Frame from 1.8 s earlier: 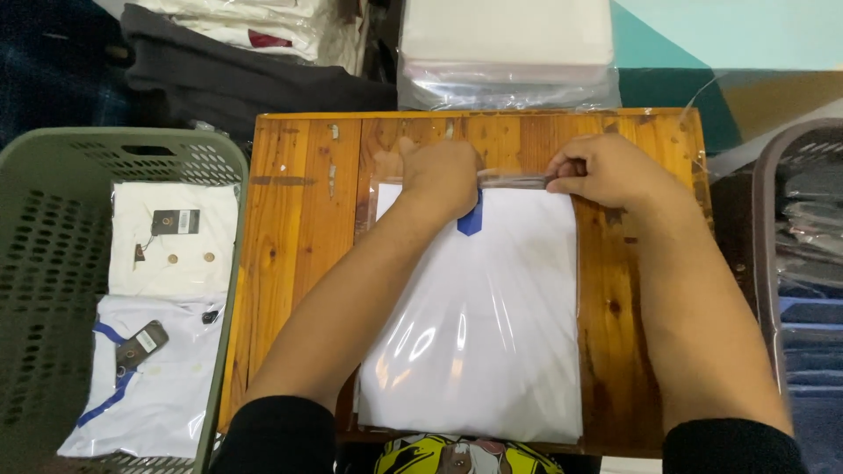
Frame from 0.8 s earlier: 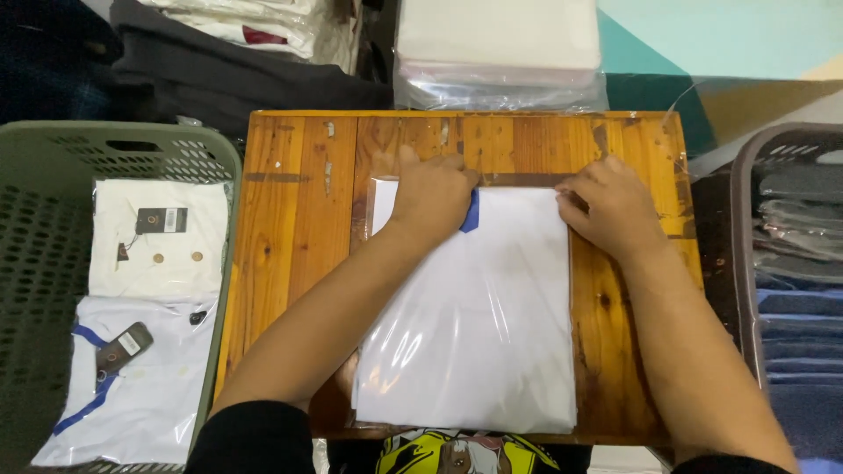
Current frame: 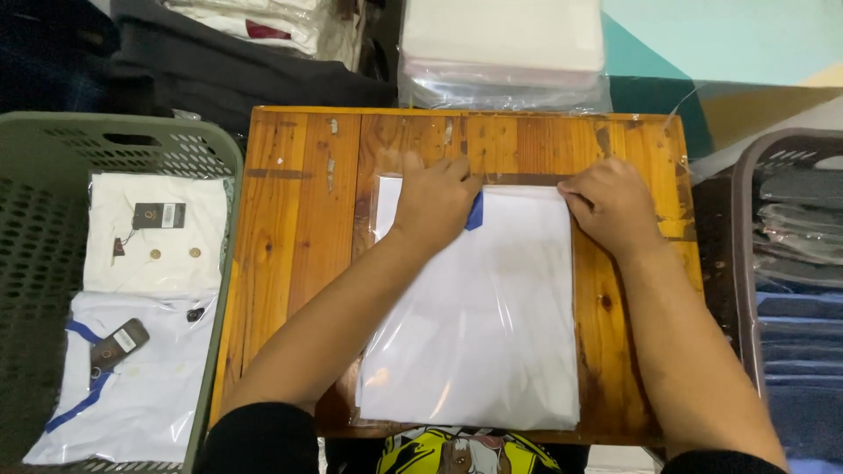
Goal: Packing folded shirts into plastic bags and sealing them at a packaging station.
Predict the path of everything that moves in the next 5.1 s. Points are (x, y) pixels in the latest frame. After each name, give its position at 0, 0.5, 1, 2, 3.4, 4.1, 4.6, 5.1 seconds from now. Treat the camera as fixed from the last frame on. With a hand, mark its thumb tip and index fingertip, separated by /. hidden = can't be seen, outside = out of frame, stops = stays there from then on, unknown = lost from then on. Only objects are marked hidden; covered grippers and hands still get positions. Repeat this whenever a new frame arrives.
left hand: (461, 185)/(470, 188) (464, 185)/(471, 187) (466, 183)/(469, 191) (455, 178)/(462, 181) (456, 189)/(456, 143) (453, 185)/(451, 186) (464, 193)/(463, 185) (484, 205)/(476, 182)
right hand: (564, 192)/(562, 189) (489, 207)/(489, 190) (486, 202)/(491, 196) (482, 179)/(482, 174) (485, 176)/(483, 166) (475, 161)/(478, 161) (477, 188)/(477, 163) (485, 173)/(484, 166)

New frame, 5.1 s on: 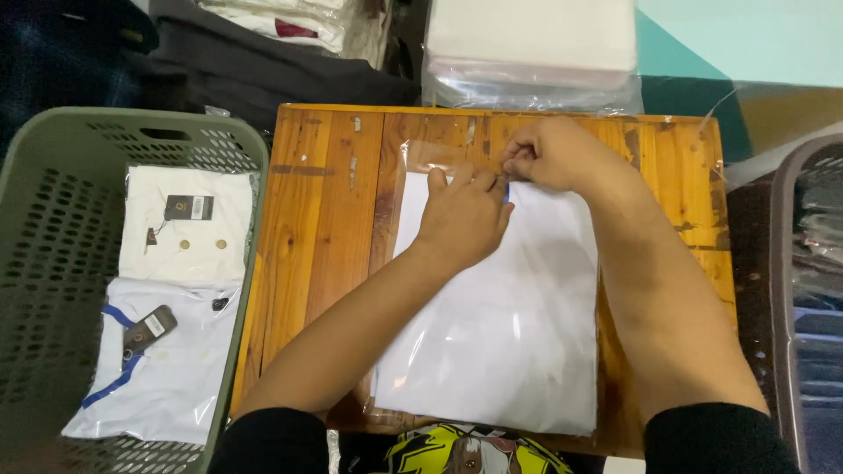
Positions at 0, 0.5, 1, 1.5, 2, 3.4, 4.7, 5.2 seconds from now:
left hand: (509, 206)/(501, 183) (499, 207)/(502, 185) (506, 216)/(505, 191) (510, 216)/(506, 188) (515, 215)/(508, 187) (509, 219)/(504, 188) (494, 196)/(507, 188) (495, 179)/(503, 187)
right hand: (511, 173)/(510, 167) (519, 181)/(514, 166) (546, 160)/(541, 142) (542, 183)/(547, 180) (512, 166)/(517, 143) (528, 177)/(536, 163) (588, 193)/(591, 177) (592, 183)/(596, 151)

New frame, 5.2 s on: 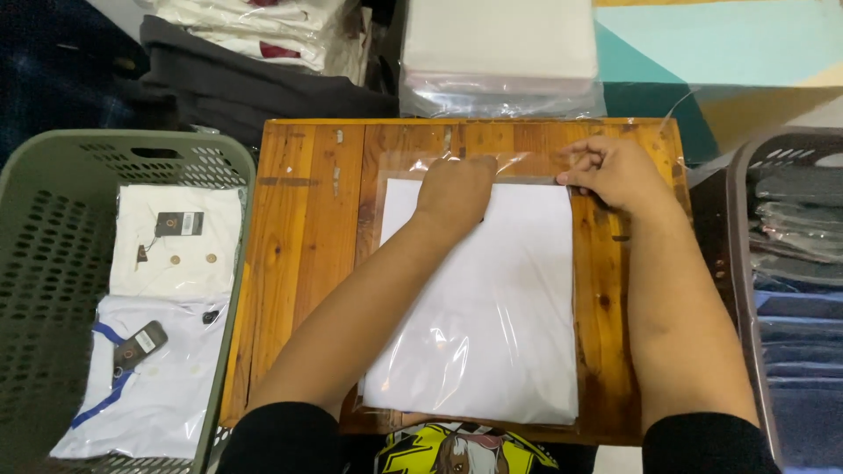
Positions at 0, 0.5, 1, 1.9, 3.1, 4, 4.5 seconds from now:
right hand: (562, 182)/(564, 152) (563, 190)/(564, 164) (563, 190)/(563, 181) (496, 194)/(503, 181) (564, 189)/(564, 181) (580, 228)/(564, 210) (566, 232)/(564, 206)

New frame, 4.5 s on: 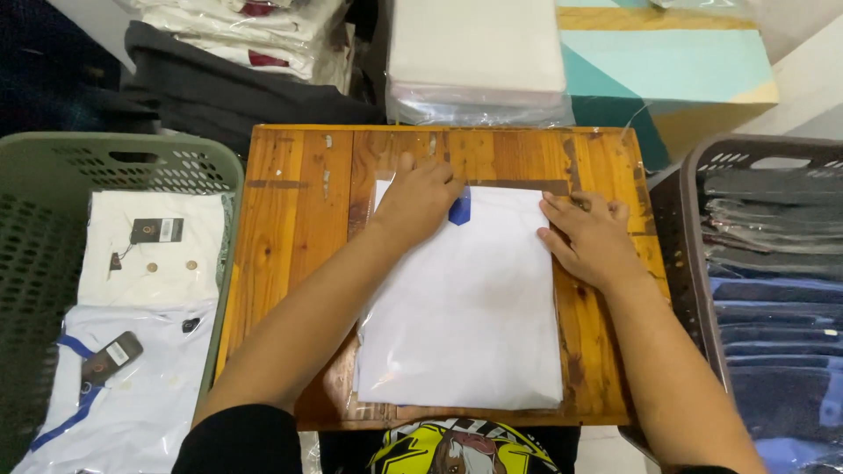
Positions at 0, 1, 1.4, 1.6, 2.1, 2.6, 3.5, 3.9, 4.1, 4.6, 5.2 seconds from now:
left hand: (448, 192)/(453, 192) (369, 183)/(357, 149) (363, 182)/(368, 170) (366, 188)/(365, 161) (362, 183)/(373, 175) (356, 186)/(364, 185) (366, 172)/(355, 172) (355, 192)/(358, 179) (351, 195)/(358, 185) (352, 202)/(354, 188) (369, 200)/(374, 156)
right hand: (543, 229)/(540, 206) (405, 190)/(409, 177) (393, 192)/(397, 179) (394, 188)/(394, 180) (393, 184)/(400, 182) (406, 197)/(406, 194) (403, 237)/(399, 213) (430, 228)/(427, 180) (433, 241)/(436, 190) (431, 254)/(433, 200) (459, 241)/(472, 177)

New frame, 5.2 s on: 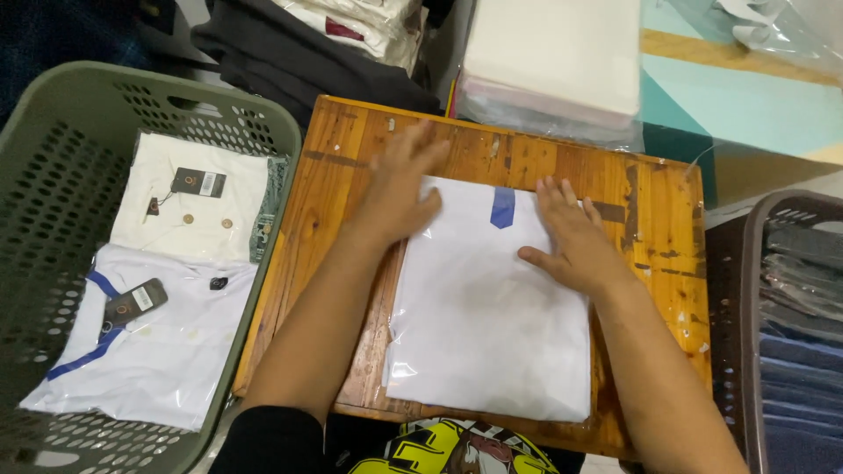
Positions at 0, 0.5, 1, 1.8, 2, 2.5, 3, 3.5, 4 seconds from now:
left hand: (434, 193)/(446, 149) (491, 241)/(494, 204) (438, 214)/(439, 192) (495, 246)/(497, 215) (503, 246)/(509, 208) (476, 237)/(486, 223) (401, 198)/(406, 180) (389, 175)/(399, 166) (404, 180)/(411, 177)
right hand: (513, 250)/(535, 187) (520, 253)/(535, 209) (555, 254)/(573, 216) (519, 255)/(531, 233) (506, 257)/(521, 210) (551, 251)/(556, 234) (575, 228)/(582, 203) (586, 227)/(607, 202) (592, 224)/(601, 195)

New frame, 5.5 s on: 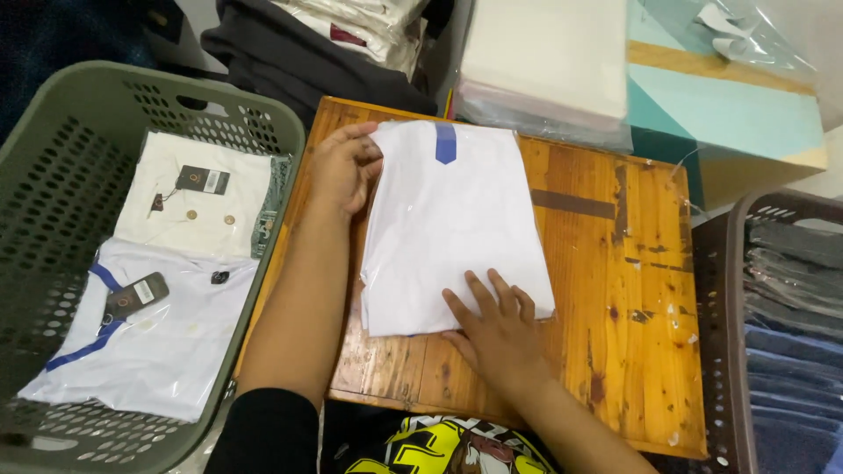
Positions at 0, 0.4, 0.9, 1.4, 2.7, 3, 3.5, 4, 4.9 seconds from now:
white shirt with blue collar in clear plastic bag: (452, 228) (465, 211) (563, 197) (514, 221) (511, 192) (489, 240) (483, 252) (390, 265) (145, 335)
left hand: (370, 149)/(374, 128) (362, 143)/(359, 117) (448, 211)/(446, 160) (397, 160)/(481, 228) (453, 173)/(458, 162) (440, 195)/(434, 194) (396, 252)/(394, 244) (282, 322)/(284, 298) (120, 402)/(95, 392)
right hand: (445, 336)/(448, 295) (525, 288)/(515, 284) (657, 260)/(649, 260) (630, 164)/(624, 167) (610, 225)/(599, 159) (559, 231)/(570, 204) (560, 225)/(564, 228) (462, 203)/(465, 191) (172, 299)/(158, 273)

